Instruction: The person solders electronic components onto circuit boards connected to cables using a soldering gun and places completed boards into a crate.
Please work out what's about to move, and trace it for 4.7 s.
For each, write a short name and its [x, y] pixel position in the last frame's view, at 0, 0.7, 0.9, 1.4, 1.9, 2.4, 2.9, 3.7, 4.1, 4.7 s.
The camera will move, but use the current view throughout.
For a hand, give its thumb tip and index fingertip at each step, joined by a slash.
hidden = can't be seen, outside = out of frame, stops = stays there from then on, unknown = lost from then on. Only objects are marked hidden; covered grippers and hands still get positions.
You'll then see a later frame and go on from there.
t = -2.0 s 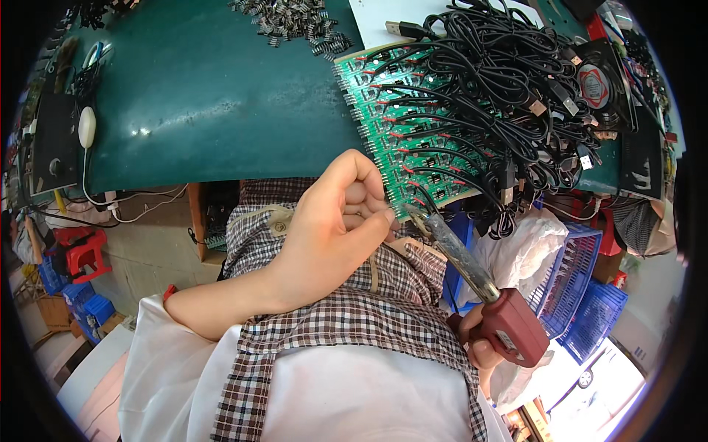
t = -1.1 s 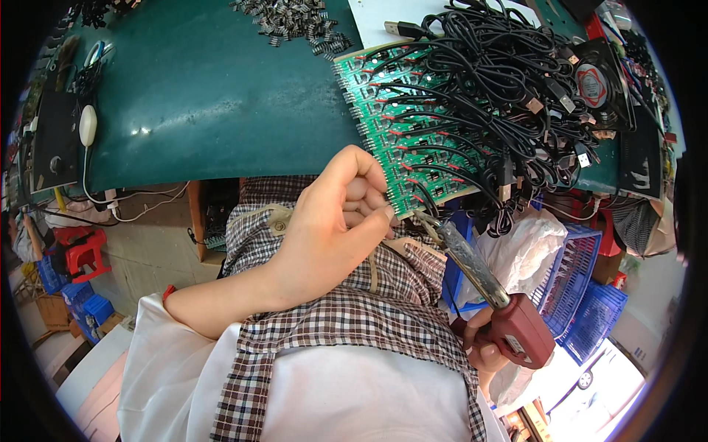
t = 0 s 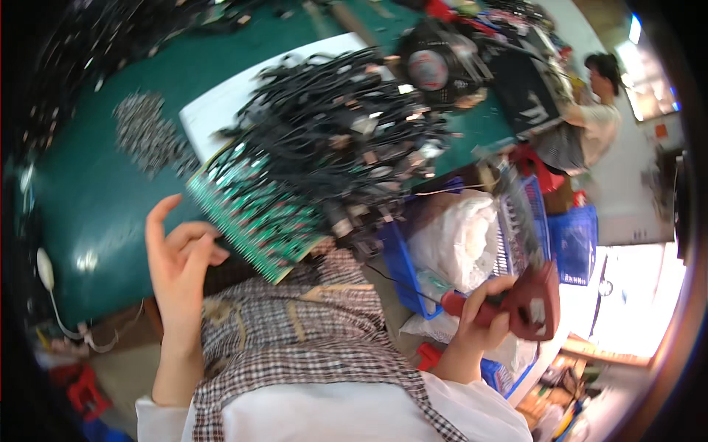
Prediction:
red soldering gun: [533, 290] [576, 201] [596, 221] [296, 20] [278, 21] [272, 46] [274, 47] [285, 30] [501, 48] [501, 145]
green circuit board with black cables: [271, 201] [248, 204] [248, 203] [245, 212] [233, 216] [244, 204] [245, 204] [219, 226] [178, 383] [156, 363]
left hand: [206, 237]/[177, 197] [221, 218]/[183, 166] [220, 218]/[184, 171] [245, 251]/[186, 182] [231, 257]/[187, 186] [248, 225]/[192, 175] [247, 229]/[196, 180] [228, 246]/[207, 201] [229, 345]/[207, 257] [149, 370]/[142, 360]
right hand: [502, 326]/[501, 280] [552, 193]/[574, 179] [566, 226]/[576, 185] [300, 16]/[277, 13] [272, 32]/[250, 27] [265, 57]/[264, 48] [267, 57]/[266, 47] [290, 35]/[261, 32] [548, 78]/[472, 3] [524, 154]/[503, 104]

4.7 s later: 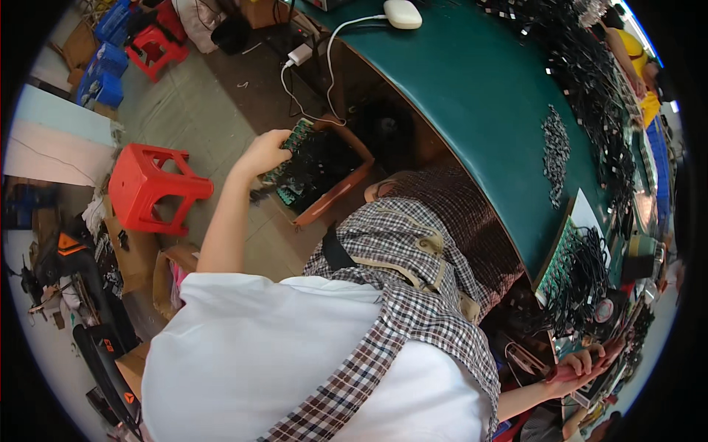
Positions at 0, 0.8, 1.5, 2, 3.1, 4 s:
red soldering gun: [597, 359] [580, 382] [571, 358] [571, 330] [560, 333] [561, 335]
green circuit board with black cables: [304, 164] [417, 168] hidden hidden hidden hidden
left hand: [286, 153]/[293, 142] [503, 213]/[508, 208] [546, 194]/[548, 191] [558, 225]/[563, 213] stops
right hand: [599, 370]/[613, 347] [567, 392]/[581, 370] [559, 359]/[553, 350] [565, 331]/[554, 320] [542, 332]/[539, 320] [553, 334]/[546, 325]

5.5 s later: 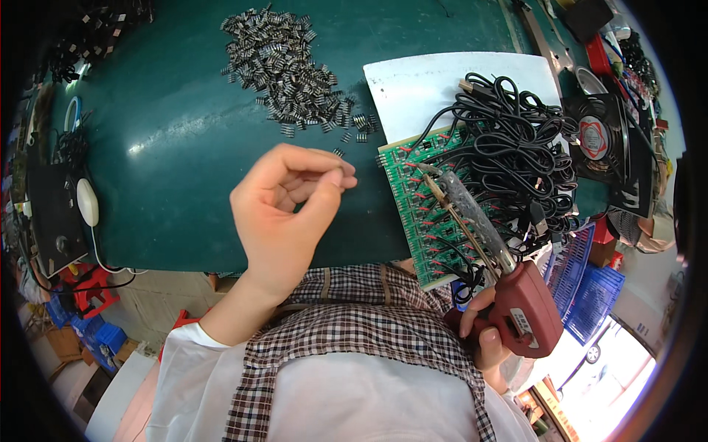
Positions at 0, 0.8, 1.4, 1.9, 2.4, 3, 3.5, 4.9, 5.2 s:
red soldering gun: [522, 298] [516, 295] [511, 295] [512, 299] [504, 302] [504, 301] [515, 302] [511, 302] [508, 304]
left hand: [331, 170]/[333, 161] [374, 177]/[366, 170] [378, 174]/[365, 172] [381, 173]/[365, 173] [380, 172]/[366, 171] [337, 165]/[333, 151] [318, 166]/[319, 153] [384, 189]/[376, 159] [384, 189]/[376, 157]
right hand: [488, 336]/[479, 291] [486, 332]/[498, 268] [478, 331]/[483, 271] [477, 332]/[483, 275] [460, 338]/[475, 281] [474, 331]/[481, 281] [481, 336]/[488, 282] stops

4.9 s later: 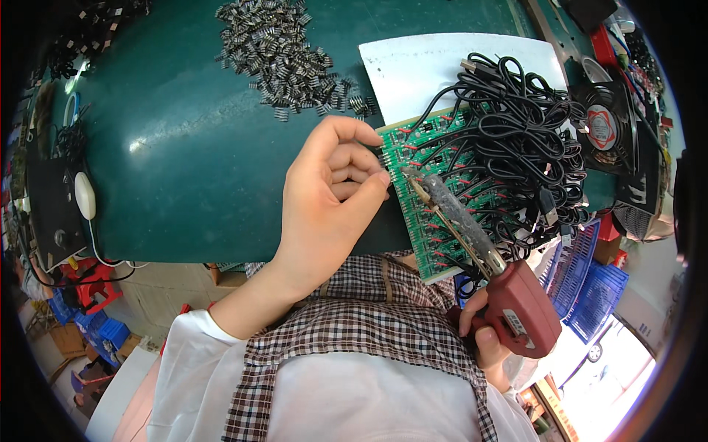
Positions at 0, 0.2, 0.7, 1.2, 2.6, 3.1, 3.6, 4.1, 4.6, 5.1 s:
red soldering gun: [518, 298] [514, 300] [511, 302] [510, 305] [522, 305] [512, 308] [508, 307] [510, 313] [507, 314] [513, 308]
left hand: [383, 175]/[374, 143] [383, 175]/[374, 141] [382, 175]/[375, 138] [382, 175]/[375, 137] [385, 197]/[380, 171] [388, 189]/[376, 159] [390, 190]/[381, 158] [389, 191]/[382, 154] [389, 191]/[383, 153] [283, 119]/[271, 106]
right hand: [484, 334]/[487, 275] [486, 335]/[491, 276] [465, 337]/[480, 279] [466, 336]/[476, 290] [488, 339]/[498, 277] [472, 341]/[477, 295] [465, 338]/[473, 299] [471, 346]/[473, 306] [463, 338]/[467, 320] [468, 342]/[482, 291]

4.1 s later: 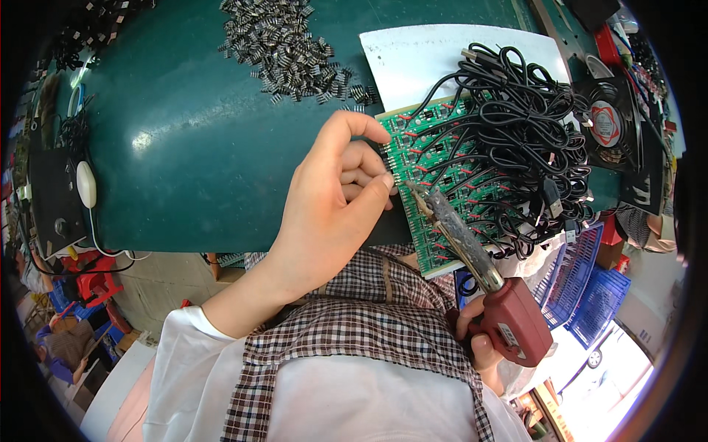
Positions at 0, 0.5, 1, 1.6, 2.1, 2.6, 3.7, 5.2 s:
small metal-pin connector: hidden hidden [288, 99] [360, 190] [398, 197] stops
left hand: [389, 180]/[382, 142] [389, 180]/[383, 142] [284, 108]/[272, 95] [348, 186]/[357, 172] [390, 197]/[382, 168] [391, 195]/[386, 165] [370, 172]/[362, 142] [283, 148]/[285, 137]
right hand: [472, 345]/[474, 304] [463, 336]/[468, 318] [469, 340]/[484, 288] [482, 341]/[480, 291] [483, 341]/[485, 279] [477, 343]/[485, 281] [469, 346]/[470, 315] [484, 351]/[496, 291]

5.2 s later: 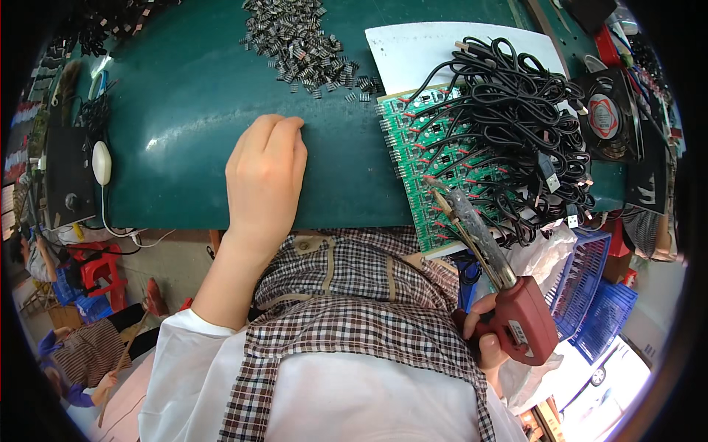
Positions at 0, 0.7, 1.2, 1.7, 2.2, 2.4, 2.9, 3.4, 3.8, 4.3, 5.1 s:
red soldering gun: [522, 311] [513, 297] [516, 307] [516, 306] [516, 306] [514, 307] [515, 311] [508, 314] [571, 298] hidden hidden
small metal-pin connector: hidden [360, 187] [403, 191] [403, 191] [404, 190] [404, 190] [405, 190] [404, 190] hidden hidden hidden
left hand: [293, 132]/[295, 121] [351, 191]/[360, 162] [397, 193]/[385, 158] [398, 192]/[386, 156] [398, 190]/[386, 158] [400, 190]/[388, 155] [399, 193]/[390, 155] [398, 190]/[391, 150] [401, 193]/[385, 153] [270, 133]/[225, 109] [273, 127]/[236, 106]
right hand: [486, 343]/[499, 284] [475, 329]/[480, 277] [479, 345]/[479, 295] [483, 335]/[488, 276] [481, 339]/[483, 286] [479, 334]/[483, 283] [476, 333]/[476, 319] [463, 340]/[471, 314] [450, 275]/[457, 239] [211, 226]/[209, 188] [153, 245]/[153, 213]

